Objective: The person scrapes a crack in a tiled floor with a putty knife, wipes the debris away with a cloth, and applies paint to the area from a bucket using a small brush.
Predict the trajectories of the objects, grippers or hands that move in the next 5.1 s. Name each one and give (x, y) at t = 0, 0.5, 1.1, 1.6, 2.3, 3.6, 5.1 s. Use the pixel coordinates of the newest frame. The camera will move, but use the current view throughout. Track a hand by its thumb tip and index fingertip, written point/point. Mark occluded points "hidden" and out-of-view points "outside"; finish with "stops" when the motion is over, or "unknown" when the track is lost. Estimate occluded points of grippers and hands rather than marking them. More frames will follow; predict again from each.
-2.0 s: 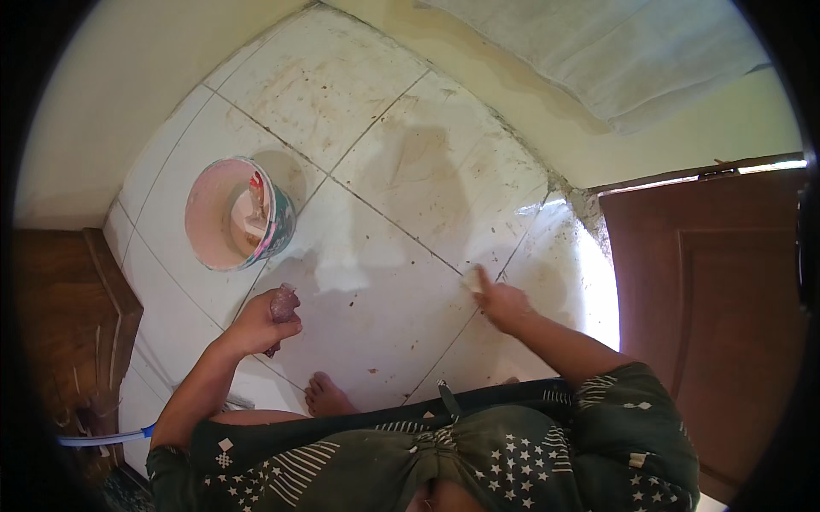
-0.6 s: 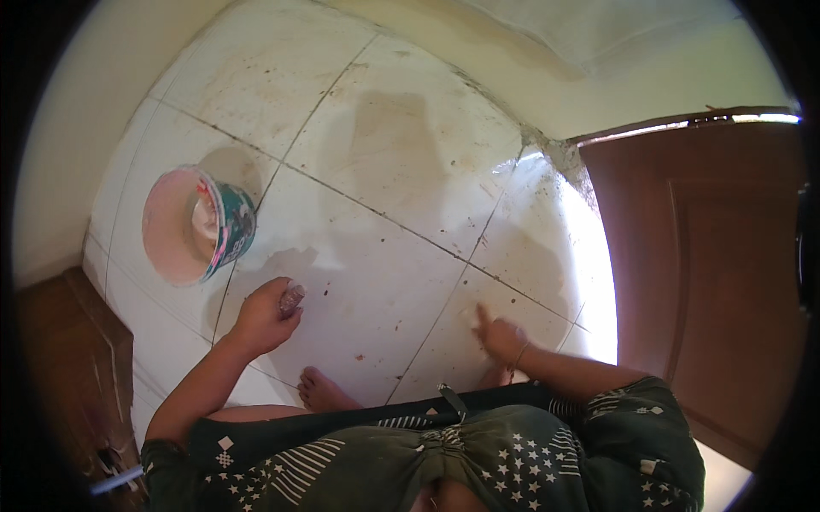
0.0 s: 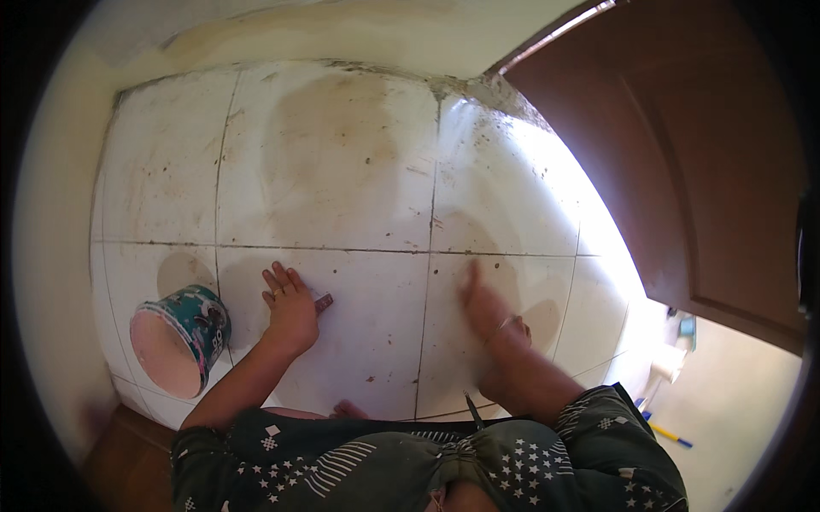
metal putty knife with dark handle: (469, 278) (516, 264) (483, 293) (487, 286) (547, 261) (535, 276) (532, 279)
right hand: (461, 291)/(478, 267) (507, 261)/(529, 250) (478, 292)/(493, 279) (479, 291)/(494, 271) (539, 262)/(551, 246) (502, 272)/(527, 272) (491, 267)/(516, 269)

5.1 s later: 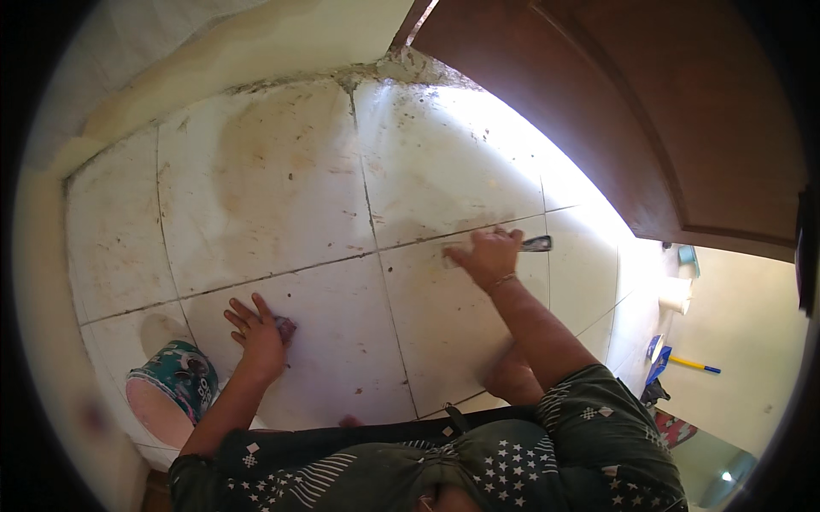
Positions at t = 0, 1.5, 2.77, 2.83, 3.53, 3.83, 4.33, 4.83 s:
metal putty knife with dark handle: (495, 250) (415, 273) (445, 251) (429, 255) (433, 261) (392, 280) (441, 290) (355, 239)
small tool with pink paint-stained handle: hidden (287, 328) (288, 327) (288, 327) (289, 327) (288, 327) (285, 327) (269, 367)
right hand: (447, 249)/(475, 242) (381, 283)/(408, 270) (390, 260)/(418, 251) (387, 261)/(414, 253) (389, 262)/(421, 256) (356, 284)/(386, 273) (449, 302)/(440, 274) (360, 247)/(348, 221)

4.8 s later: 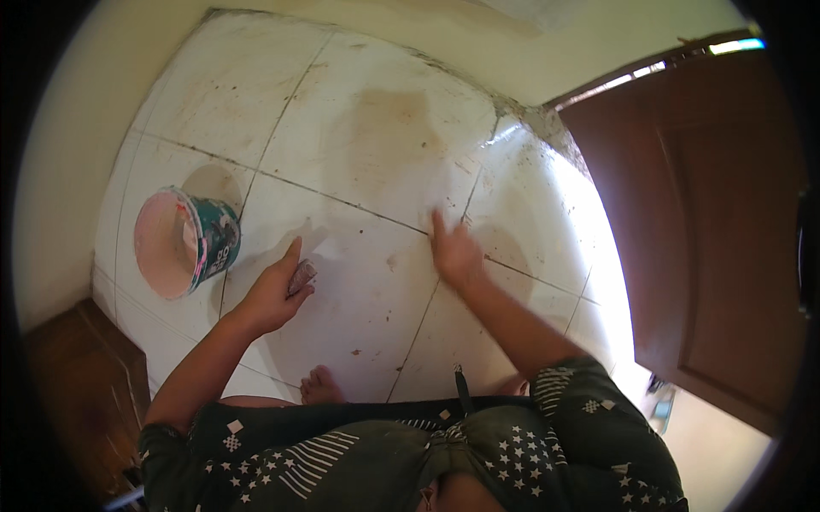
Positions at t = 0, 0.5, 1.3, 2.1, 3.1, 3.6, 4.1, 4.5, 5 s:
metal putty knife with dark handle: (436, 228) (409, 242) (342, 213) (373, 338) (338, 250) (356, 316) (379, 354) (381, 355) (406, 367)
small tool with pink paint-stained handle: (301, 278) (227, 368) (276, 452) (288, 457) (287, 450) (289, 455) stops
left hand: (307, 290)/(294, 242) (249, 379)/(227, 344) (295, 455)/(270, 438) (305, 460)/(284, 443) (305, 455)/(286, 436) (306, 458)/(291, 442) (298, 456)/(281, 439) (302, 459)/(285, 443) (303, 459)/(291, 444)
right hand: (436, 236)/(439, 211) (411, 253)/(409, 225) (349, 240)/(341, 213) (375, 344)/(356, 323) (314, 251)/(317, 223) (359, 324)/(346, 302) (379, 357)/(360, 335) (379, 363)/(359, 341) (409, 369)/(383, 354)

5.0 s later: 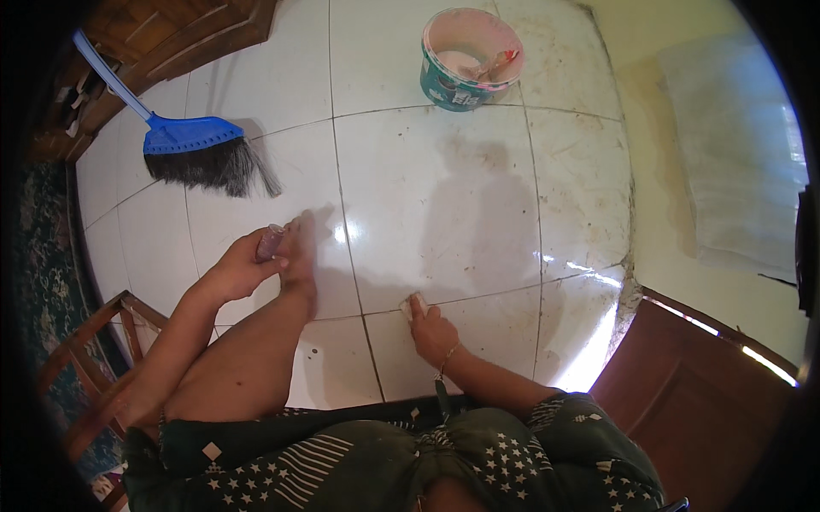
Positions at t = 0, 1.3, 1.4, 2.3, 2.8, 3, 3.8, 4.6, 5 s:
metal putty knife with dark handle: (414, 310) (423, 309) (448, 305) (491, 283) (476, 291) (426, 308) (615, 252) (519, 259) (511, 256)
left hand: (283, 262)/(284, 241) (285, 266)/(282, 232) (280, 268)/(276, 236) (282, 269)/(279, 237) (281, 270)/(278, 238) (279, 266)/(276, 234) (280, 257)/(282, 221) (279, 263)/(275, 240) (282, 252)/(280, 232)
right hand: (412, 314)/(415, 283) (418, 311)/(395, 292) (433, 305)/(413, 286) (488, 290)/(497, 285) (448, 297)/(462, 295) (431, 296)/(445, 293) (600, 260)/(611, 247) (523, 258)/(535, 239) (510, 255)/(522, 237)

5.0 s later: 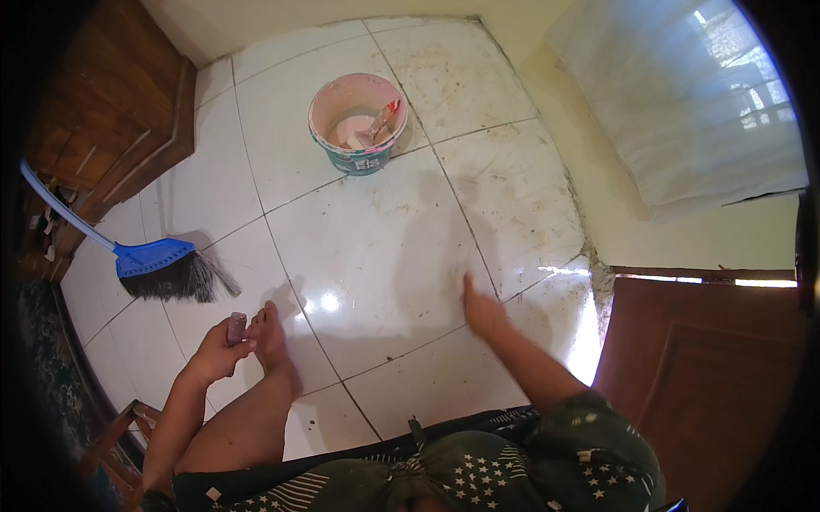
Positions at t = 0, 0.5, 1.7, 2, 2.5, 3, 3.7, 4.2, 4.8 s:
metal putty knife with dark handle: (468, 288) (455, 290) (415, 234) (304, 255) (347, 270) (338, 264) (334, 228) (383, 255) (433, 240)
right hand: (465, 288)/(473, 266) (453, 297)/(462, 277) (412, 250)/(420, 226) (314, 266)/(316, 238) (367, 272)/(371, 244) (345, 269)/(344, 241) (338, 246)/(340, 216) (387, 262)/(394, 235) (430, 253)/(441, 233)

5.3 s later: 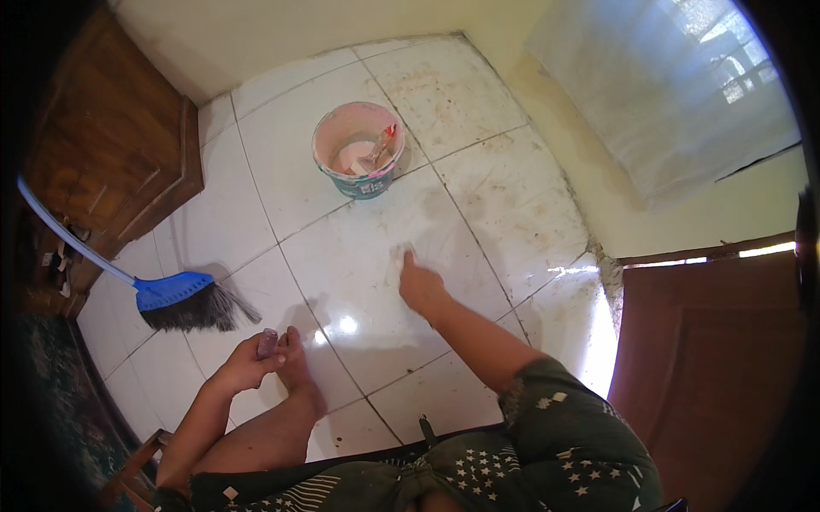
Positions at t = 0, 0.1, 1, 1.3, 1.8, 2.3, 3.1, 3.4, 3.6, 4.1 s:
metal putty knife with dark handle: (406, 261) (406, 215) (477, 296) (495, 329) stops
small tool with pink paint-stained handle: (266, 344) (269, 337) (265, 340) (276, 285) (492, 257) (557, 305) (597, 349) (647, 381) (652, 396) (656, 424)
brown wooden door: (702, 358) (702, 358) (702, 358) (702, 358) (702, 358) (718, 447) (721, 378) stops
left hand: (282, 360)/(277, 340) (281, 359)/(277, 332) (284, 357)/(274, 330) (290, 309)/(284, 281) (486, 288)/(494, 257) (545, 335)/(553, 300) (586, 371)/(596, 343) (635, 394)/(651, 374) (642, 408)/(655, 388) (645, 435)/(659, 419)
right hand: (409, 273)/(414, 247) (402, 236)/(410, 214) (479, 319)/(482, 286) (519, 305)/(532, 280) (562, 422)/(564, 438) (593, 460)/(590, 477) (536, 497)/outside outside stops

